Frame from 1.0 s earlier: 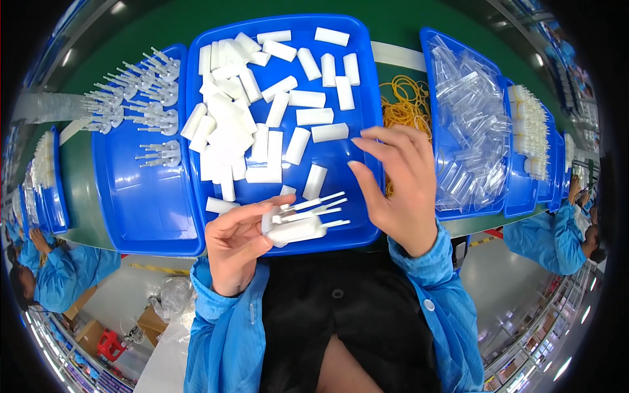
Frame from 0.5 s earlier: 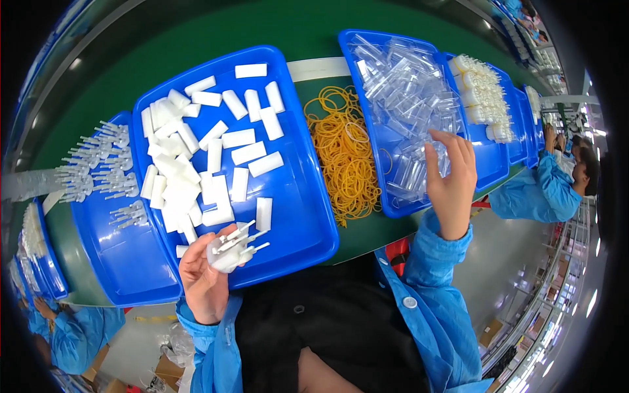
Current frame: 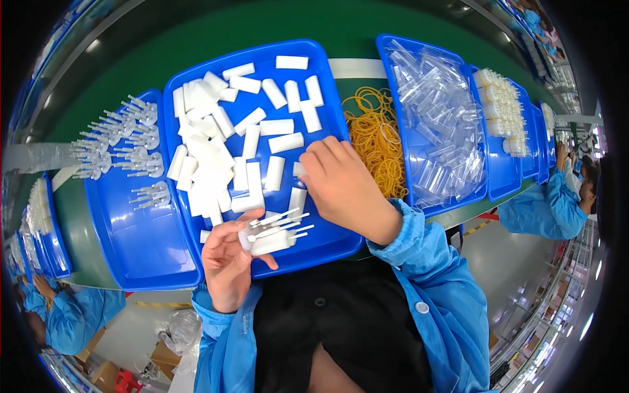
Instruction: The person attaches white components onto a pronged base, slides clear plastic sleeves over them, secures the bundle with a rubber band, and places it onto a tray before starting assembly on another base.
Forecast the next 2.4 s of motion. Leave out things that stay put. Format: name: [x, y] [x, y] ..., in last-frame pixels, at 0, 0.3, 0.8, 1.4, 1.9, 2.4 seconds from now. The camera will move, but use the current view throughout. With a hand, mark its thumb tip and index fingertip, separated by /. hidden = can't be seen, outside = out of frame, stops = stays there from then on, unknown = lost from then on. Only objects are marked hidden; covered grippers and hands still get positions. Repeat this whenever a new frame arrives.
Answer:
white pronged base: [269, 234] [271, 234] [299, 240] [296, 234] [292, 230] [295, 227]
white foam component: [302, 170] [338, 187] [361, 214] [361, 216] [356, 214] [321, 227]
left hand: [246, 251]/[242, 220] [255, 251]/[244, 222] [292, 266]/[276, 230] [287, 258]/[268, 220] [281, 252]/[264, 216] [288, 252]/[274, 217]
right hand: [310, 179]/[311, 168] [342, 185]/[334, 175] [380, 194]/[363, 199] [373, 207]/[365, 197] [368, 204]/[365, 193] [333, 221]/[332, 210]

